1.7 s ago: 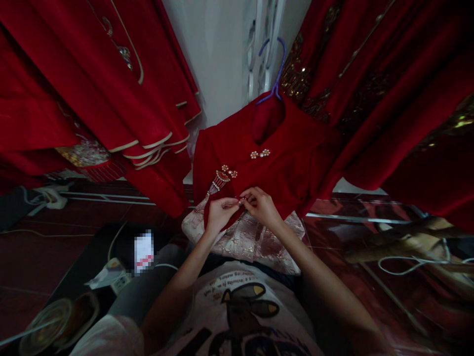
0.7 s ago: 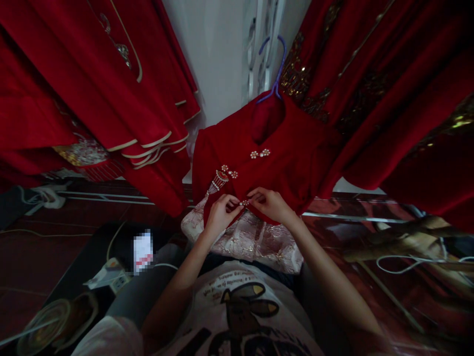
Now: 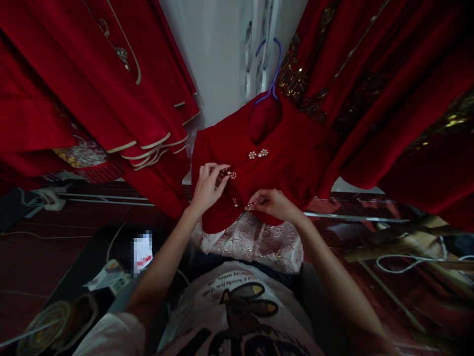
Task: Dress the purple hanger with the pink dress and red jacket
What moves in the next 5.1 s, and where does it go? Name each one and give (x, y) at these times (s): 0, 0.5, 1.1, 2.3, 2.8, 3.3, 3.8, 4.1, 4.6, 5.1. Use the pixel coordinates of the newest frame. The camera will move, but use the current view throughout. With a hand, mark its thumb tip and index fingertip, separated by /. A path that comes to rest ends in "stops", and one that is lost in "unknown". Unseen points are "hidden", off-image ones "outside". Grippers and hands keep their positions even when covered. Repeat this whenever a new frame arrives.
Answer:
purple hanger: (272, 92) (272, 92) (272, 92) (272, 92) (272, 91) (273, 93) (275, 91) (269, 94) (258, 91) (257, 92)
pink brocade dress: (248, 240) (248, 240) (248, 240) (248, 240) (252, 203) (251, 203) (247, 218) stops
red jacket: (261, 169) (263, 169) (267, 173) (263, 127) (265, 133) (284, 170) stops
left hand: (229, 179)/(230, 171) (233, 174)/(234, 175) (263, 155)/(260, 150) (231, 140)/(224, 147) (214, 135)/(209, 138) (203, 129)/(208, 133) (230, 179)/(227, 184) (253, 163)/(251, 166) (232, 162)/(230, 164) (231, 161)/(229, 164)
right hand: (250, 206)/(250, 204) (255, 205)/(253, 204) (264, 215)/(261, 213) (283, 137)/(300, 133) (321, 126)/(319, 141) (346, 134)/(340, 137) (326, 183)/(322, 184) (324, 158)/(320, 161) (348, 159)/(345, 159) (347, 162)/(343, 162)

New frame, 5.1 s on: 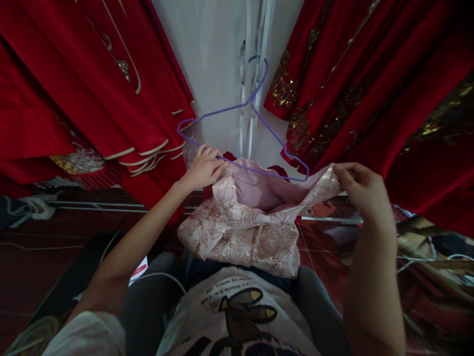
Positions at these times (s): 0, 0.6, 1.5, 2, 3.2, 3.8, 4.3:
purple hanger: (250, 102) (264, 102) (268, 100) (267, 100) (264, 98) (262, 101) (262, 101)
pink brocade dress: (244, 220) (245, 219) (244, 210) stops
red jacket: (230, 157) (230, 157) (230, 157) hidden (223, 140) (217, 129) (225, 139)
left hand: (227, 167)/(225, 170) (245, 168)/(246, 174) (194, 136)/(196, 140) (217, 181)/(217, 174) (239, 111)/(237, 120) (208, 115)/(204, 120) (220, 150)/(213, 154)
right hand: (335, 166)/(332, 166) (309, 135)/(304, 137) (311, 133)/(309, 139) (307, 134)/(306, 145) (312, 135)/(317, 144) (286, 145)/(285, 147) (260, 151)/(262, 152)

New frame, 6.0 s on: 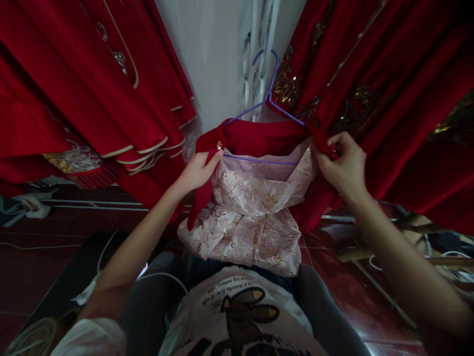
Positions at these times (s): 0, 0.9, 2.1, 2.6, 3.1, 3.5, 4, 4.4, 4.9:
red jacket: (256, 136) (258, 150) (265, 149) (266, 147) (264, 158) (259, 170) (261, 168) stops
left hand: (223, 153)/(213, 167) (253, 172)/(249, 166) (257, 169)/(253, 169) (258, 169)/(259, 169) (241, 178)/(250, 178) (221, 180)/(213, 177) (224, 178)/(218, 177) (223, 173)/(222, 172) (227, 174)/(224, 170)
right hand: (314, 151)/(324, 150) (259, 170)/(264, 157) (259, 165)/(258, 155) (256, 172)/(260, 153) (282, 196)/(289, 184) (268, 199)/(272, 192) (237, 190)/(243, 185) (227, 178)/(234, 173) (230, 171)/(232, 171)

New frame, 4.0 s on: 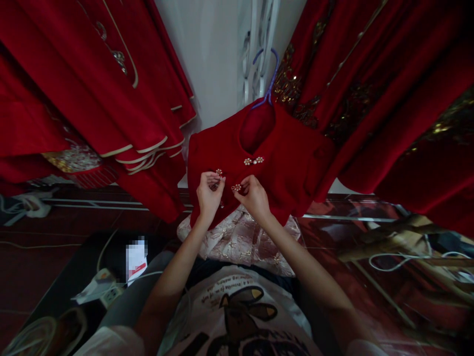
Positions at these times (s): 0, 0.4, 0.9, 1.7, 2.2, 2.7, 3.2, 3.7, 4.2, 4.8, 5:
left hand: (224, 178)/(217, 177) (222, 173)/(222, 172) (226, 174)/(223, 170) (217, 180)/(217, 172) (227, 207)/(222, 201) (232, 205)/(231, 203) (233, 205)/(228, 202) (233, 207)/(230, 202) (232, 208)/(230, 204) (226, 204)/(224, 202) (233, 208)/(234, 204)
right hand: (236, 190)/(242, 185) (226, 178)/(233, 173) (229, 171)/(231, 171) (234, 173)/(232, 174) (245, 207)/(247, 196) (251, 209)/(253, 202) (238, 206)/(235, 198) (236, 202)/(233, 198) (236, 202)/(232, 200) (252, 192)/(250, 189) (242, 205)/(240, 201)

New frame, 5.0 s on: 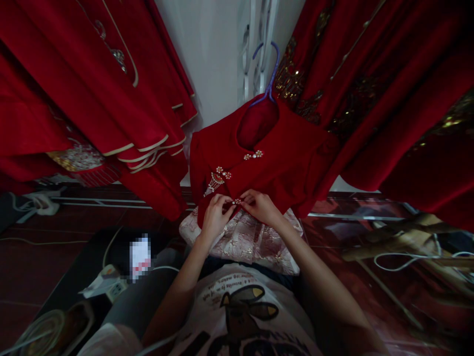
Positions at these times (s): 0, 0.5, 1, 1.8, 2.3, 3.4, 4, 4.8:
pink brocade dress: (244, 241) (244, 241) (244, 241) (244, 241) (244, 241) (244, 241) (247, 211) (249, 211)
red jacket: (261, 168) (262, 169) (262, 169) (264, 171) (266, 171) (259, 127) (262, 140) (234, 151)
left hand: (234, 206)/(235, 202) (236, 203)/(232, 204) (234, 175)/(231, 170) (253, 166)/(252, 154) (259, 159)/(258, 156) (212, 139)/(214, 145) (206, 138)/(205, 136) (192, 145)/(195, 149)
right hand: (243, 203)/(241, 199) (239, 202)/(240, 201) (252, 207)/(252, 204) (260, 214)/(256, 207) (263, 207)/(259, 202) (289, 137)/(303, 130) (308, 127)/(313, 136) (341, 138)/(335, 139)

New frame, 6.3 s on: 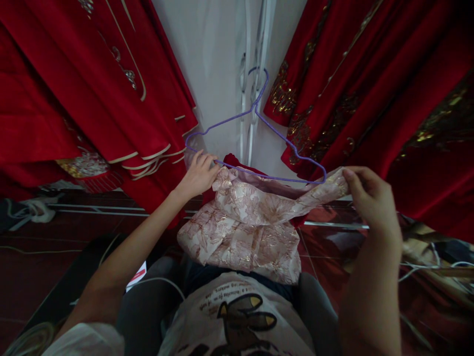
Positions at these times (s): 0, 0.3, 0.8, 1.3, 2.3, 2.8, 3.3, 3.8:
purple hanger: (255, 109) (254, 109) (252, 108) (254, 110) (265, 109) stops
left hand: (218, 172)/(220, 171) (216, 172)/(218, 170) (214, 168)/(215, 168) (215, 169)/(216, 169) (239, 176)/(240, 177) (189, 156)/(191, 161) (187, 154)/(189, 159) (198, 141)/(200, 143)
right hand: (345, 174)/(340, 173) (345, 173)/(340, 171) (353, 176)/(350, 173) (345, 174)/(341, 172) (316, 132)/(311, 133) (309, 135)/(305, 138) stops

